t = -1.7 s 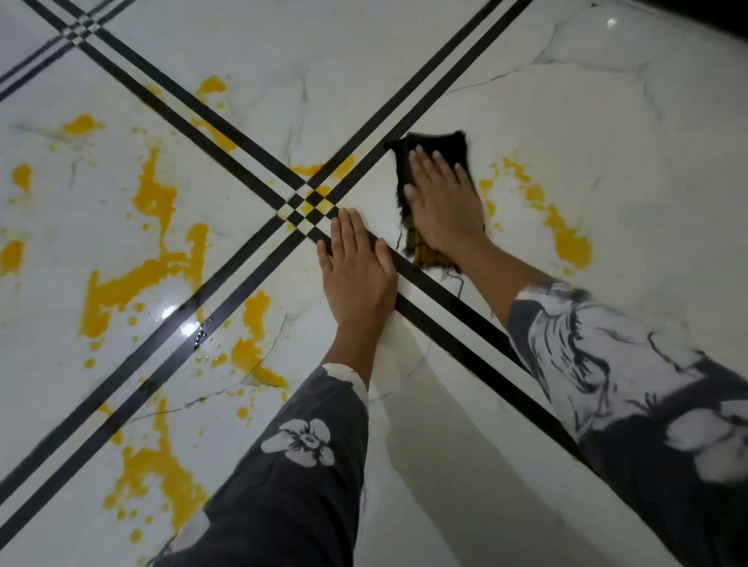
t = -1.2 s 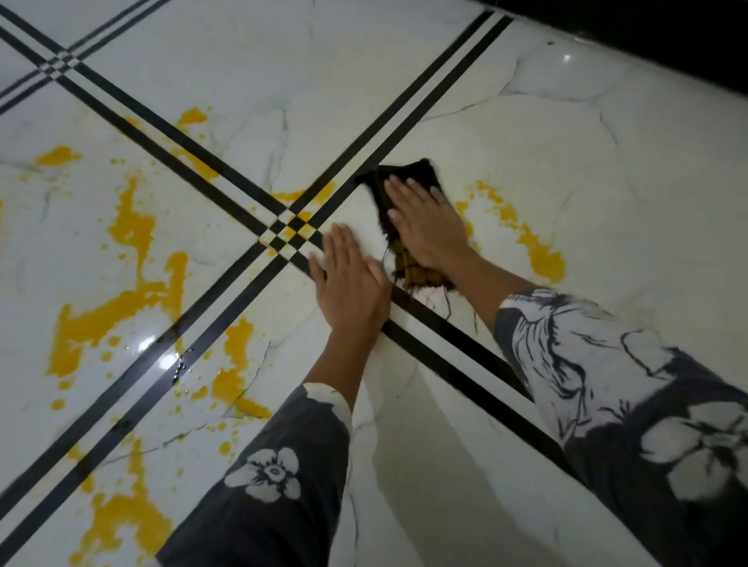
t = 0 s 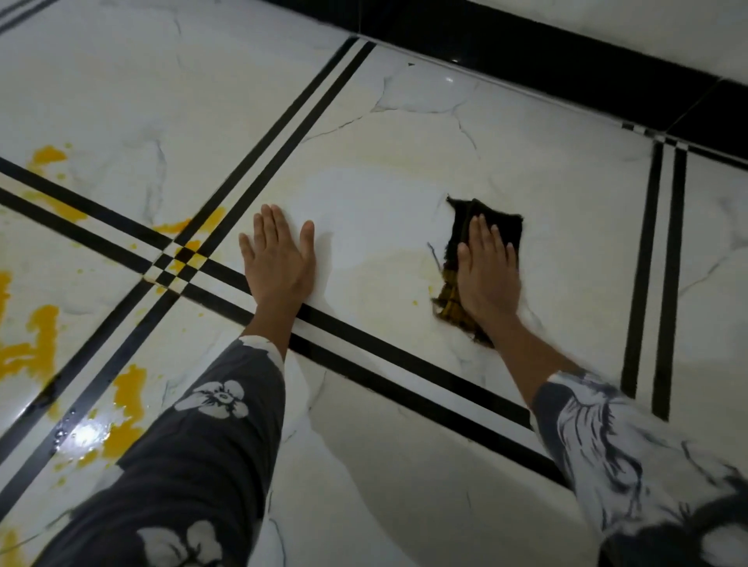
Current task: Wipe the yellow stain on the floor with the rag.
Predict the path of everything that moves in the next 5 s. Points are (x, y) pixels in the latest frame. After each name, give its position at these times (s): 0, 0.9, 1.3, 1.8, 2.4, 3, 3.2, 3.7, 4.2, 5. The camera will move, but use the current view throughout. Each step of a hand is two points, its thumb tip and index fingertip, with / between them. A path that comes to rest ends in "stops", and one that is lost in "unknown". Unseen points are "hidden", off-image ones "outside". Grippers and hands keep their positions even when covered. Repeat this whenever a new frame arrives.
black and yellow plaid rag: (479, 269) (378, 280) (381, 280) (449, 249) (458, 223) (390, 169) (298, 174) (241, 267) (189, 327) (182, 241)
left hand: (308, 227)/(270, 206) (302, 223)/(273, 203) (417, 260)/(385, 229) (494, 239)/(481, 203) (494, 206)/(486, 175) (417, 151)/(408, 125) (323, 153)/(306, 130) (265, 239)/(241, 212) (213, 290)/(185, 262) (205, 215)/(179, 190)
right hand: (465, 244)/(481, 218) (356, 261)/(361, 228) (534, 288)/(547, 260) (561, 250)/(565, 224) (504, 202)/(518, 183) (477, 201)/(504, 180) (474, 203)/(505, 182) (344, 262)/(372, 228) (300, 270)/(322, 233) (294, 258)/(311, 220)

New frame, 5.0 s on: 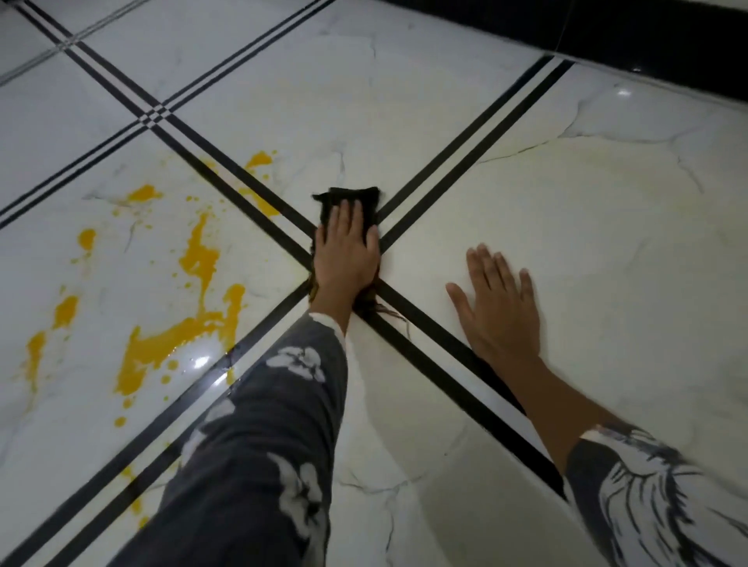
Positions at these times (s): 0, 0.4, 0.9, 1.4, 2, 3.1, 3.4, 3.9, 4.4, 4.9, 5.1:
black and yellow plaid rag: (346, 248) (377, 298) (357, 386) (266, 432) (257, 559) (165, 556) outside (165, 545) (299, 453) (294, 442) (289, 462)
left hand: (371, 228)/(353, 201) (409, 276)/(392, 244) (384, 360)/(365, 318) (294, 403)/(277, 354) (286, 517)/(259, 468) (194, 524)/(178, 468) (102, 561)/(65, 529) (207, 503)/(177, 456) (217, 428)/(267, 409) (316, 419)/(295, 377) (269, 450)/(243, 421)
right hand: (452, 287)/(474, 249) (456, 286)/(476, 249) (422, 353)/(440, 314) (356, 401)/(379, 341) (336, 425)/(365, 368) (202, 485)/(227, 415) (183, 482)/(204, 413) (231, 441)/(259, 384) (373, 375)/(406, 336) (360, 400)/(385, 356) (345, 412)/(383, 361)

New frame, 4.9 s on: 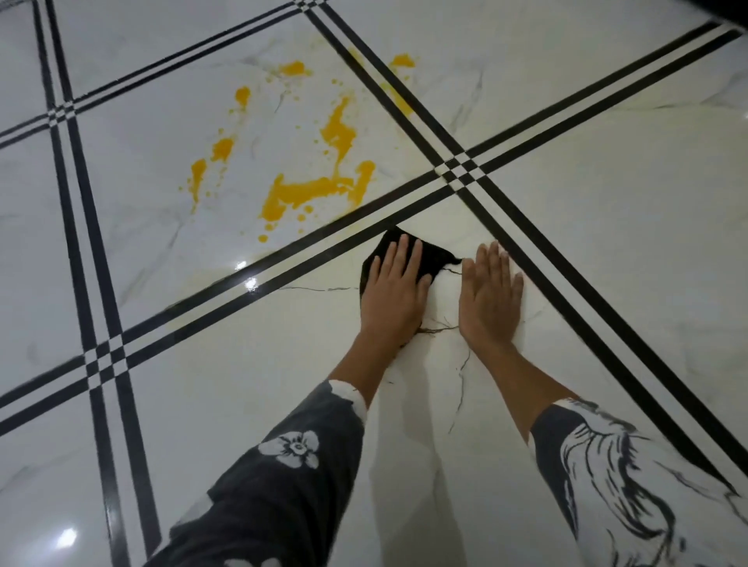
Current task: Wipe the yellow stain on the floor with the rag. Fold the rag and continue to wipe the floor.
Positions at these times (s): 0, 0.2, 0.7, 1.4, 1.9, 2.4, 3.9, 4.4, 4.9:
black and yellow plaid rag: (401, 284) (395, 296) (372, 304) (272, 302) (243, 302) (238, 306) (442, 298) (513, 162) hidden
left hand: (424, 270)/(413, 237) (385, 280)/(365, 258) (316, 299)/(313, 275) (287, 272)/(266, 249) (256, 269)/(235, 247) (253, 274)/(234, 251) (481, 302)/(496, 282) (462, 55)/(491, 105) unknown
right hand: (467, 263)/(489, 242) (453, 268)/(487, 245) (431, 272)/(462, 245) (369, 286)/(394, 254) (341, 284)/(365, 248) (341, 286)/(365, 253) (563, 235)/(581, 240) outside/(659, 69) unknown

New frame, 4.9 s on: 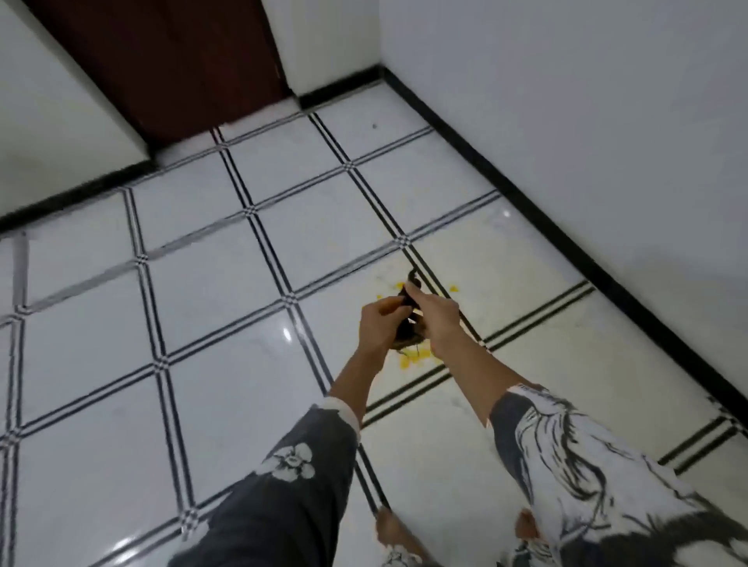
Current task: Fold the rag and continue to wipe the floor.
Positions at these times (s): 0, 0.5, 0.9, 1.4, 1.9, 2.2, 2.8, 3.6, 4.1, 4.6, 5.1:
black and yellow plaid rag: (408, 316) (252, 240) (208, 141) (271, 124) (346, 186) (380, 229) (386, 271) (398, 279) (400, 287) (415, 282) (424, 276)
left hand: (405, 312)/(412, 305) (238, 225)/(245, 208) (217, 140)/(215, 137) (279, 131)/(286, 132) (348, 189)/(357, 191) (383, 230)/(387, 231) (398, 270)/(409, 265) (409, 281)/(420, 272) (410, 292)/(421, 282) (426, 287)/(437, 278) (435, 281)/(445, 271)
right hand: (400, 284)/(402, 301) (259, 202)/(267, 215) (205, 110)/(215, 128) (296, 138)/(293, 162) (350, 212)/(341, 221) (375, 256)/(367, 260) (401, 292)/(411, 299) (396, 307)/(408, 319) (396, 307)/(408, 319) (404, 300)/(417, 306) (423, 300)/(435, 306)

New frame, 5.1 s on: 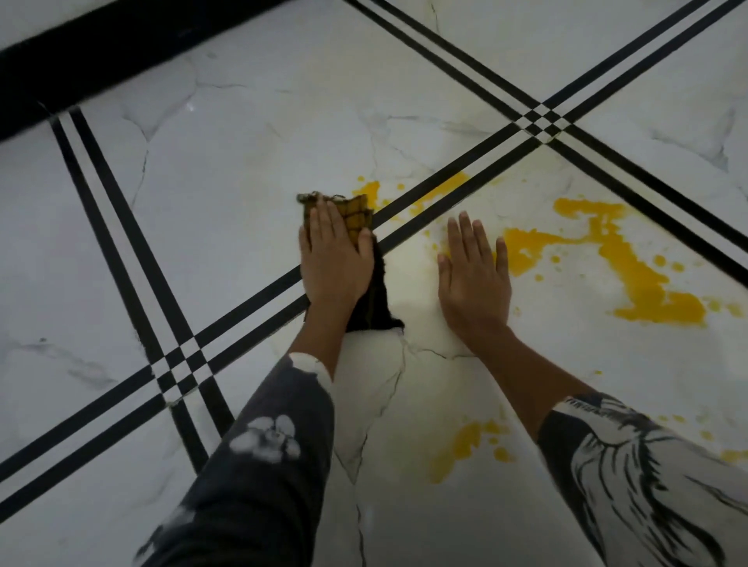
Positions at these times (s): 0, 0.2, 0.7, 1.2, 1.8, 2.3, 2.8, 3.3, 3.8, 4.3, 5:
black and yellow plaid rag: (346, 264) (326, 313) (353, 281) (383, 245) (384, 244) (418, 222) (465, 187) (466, 194) (446, 224) (520, 240) (558, 213)
left hand: (361, 229)/(324, 202) (349, 274)/(320, 238) (376, 249)/(357, 211) (354, 197)/(342, 173) (320, 197)/(297, 170) (359, 177)/(343, 144) (377, 179)/(352, 149) (367, 172)/(351, 148) (361, 178)/(345, 149) (372, 174)/(352, 144) (451, 200)/(442, 167)
right hand: (444, 251)/(457, 215) (447, 251)/(459, 215) (444, 251)/(456, 213) (442, 243)/(459, 206) (358, 215)/(377, 183) (384, 198)/(386, 166) (433, 166)/(436, 139) (433, 170)/(438, 145) (409, 200)/(414, 172) (489, 209)/(502, 182) (526, 187)/(533, 159)

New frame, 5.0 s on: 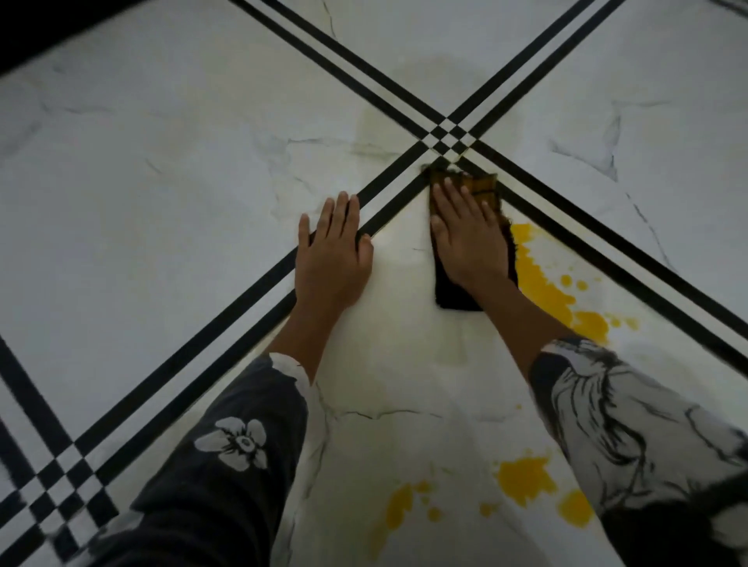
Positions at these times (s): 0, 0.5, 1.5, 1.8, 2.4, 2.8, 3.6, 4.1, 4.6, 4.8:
black and yellow plaid rag: (471, 240) (495, 260) (522, 257) (607, 303) (643, 479) (600, 526) (492, 525) (453, 496) (396, 522) (404, 466)
left hand: (363, 236)/(350, 197) (361, 234)/(349, 196) (427, 248)/(417, 206) (427, 250)/(416, 208) (454, 305)/(433, 262) (457, 312)/(438, 267) (354, 380)/(349, 331) (357, 375)/(343, 329) (435, 508)/(397, 443) (441, 453)/(407, 397)
right hand: (437, 214)/(442, 183) (463, 233)/(473, 200) (490, 230)/(492, 197) (580, 270)/(595, 238) (616, 441)/(626, 391) (562, 487)/(568, 435) (447, 499)/(455, 442) (405, 479)/(410, 417) (523, 464)/(546, 415) (519, 465)/(545, 418)

